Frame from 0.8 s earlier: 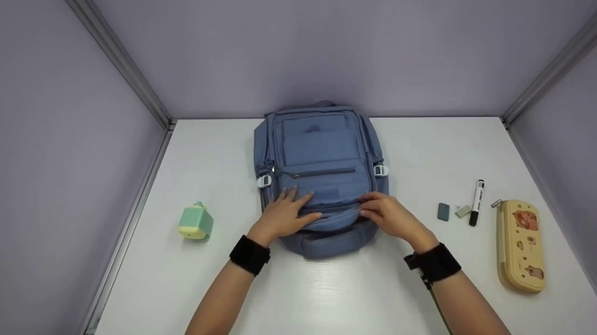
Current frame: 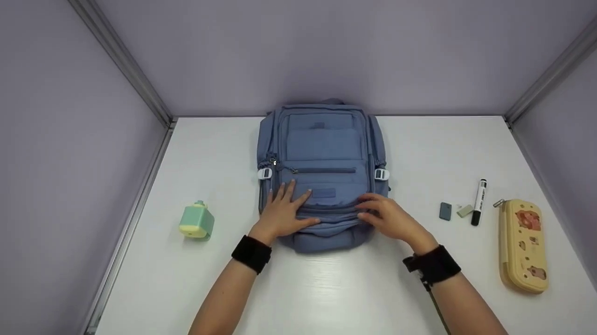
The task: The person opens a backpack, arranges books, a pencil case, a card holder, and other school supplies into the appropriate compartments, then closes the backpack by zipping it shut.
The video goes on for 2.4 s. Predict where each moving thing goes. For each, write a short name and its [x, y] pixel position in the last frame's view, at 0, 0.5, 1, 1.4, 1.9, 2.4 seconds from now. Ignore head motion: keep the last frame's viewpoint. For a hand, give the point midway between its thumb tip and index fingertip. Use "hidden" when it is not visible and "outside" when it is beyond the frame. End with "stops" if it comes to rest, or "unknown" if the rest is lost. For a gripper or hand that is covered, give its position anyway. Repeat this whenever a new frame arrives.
right hand: [359, 208] [392, 182] stops

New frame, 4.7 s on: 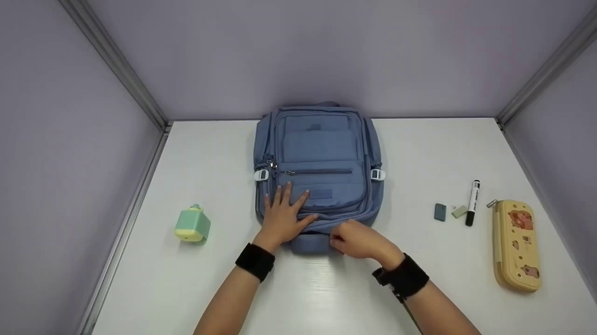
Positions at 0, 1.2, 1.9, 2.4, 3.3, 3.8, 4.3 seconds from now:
right hand: [333, 243] [329, 244] [337, 223] stops

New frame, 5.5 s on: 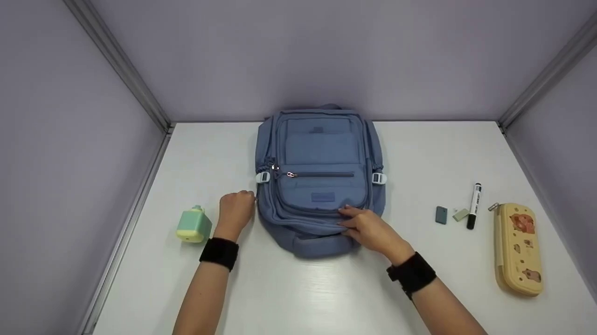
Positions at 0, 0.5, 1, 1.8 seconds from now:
left hand: [252, 199] [252, 184] [253, 176] [254, 174]

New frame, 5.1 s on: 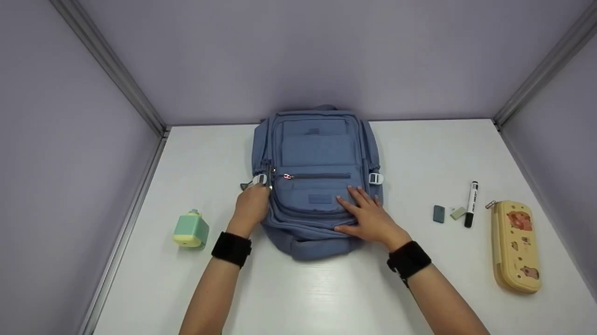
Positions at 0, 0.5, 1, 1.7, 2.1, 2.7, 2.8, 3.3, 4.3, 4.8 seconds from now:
left hand: [267, 193] [269, 206] [270, 221] [278, 232] [296, 237] [333, 232] [334, 231] [319, 220] [310, 223] [309, 224]

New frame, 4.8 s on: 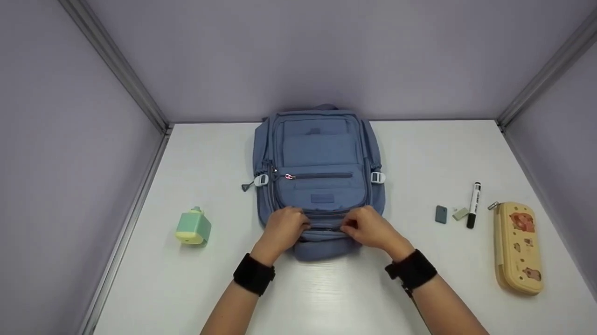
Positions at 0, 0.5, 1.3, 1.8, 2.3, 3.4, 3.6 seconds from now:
left hand: [311, 223] [310, 224] [310, 225] [313, 222] [322, 212] stops
right hand: [342, 226] [361, 227] [380, 210] [376, 207] [371, 208] [374, 183] [376, 187]

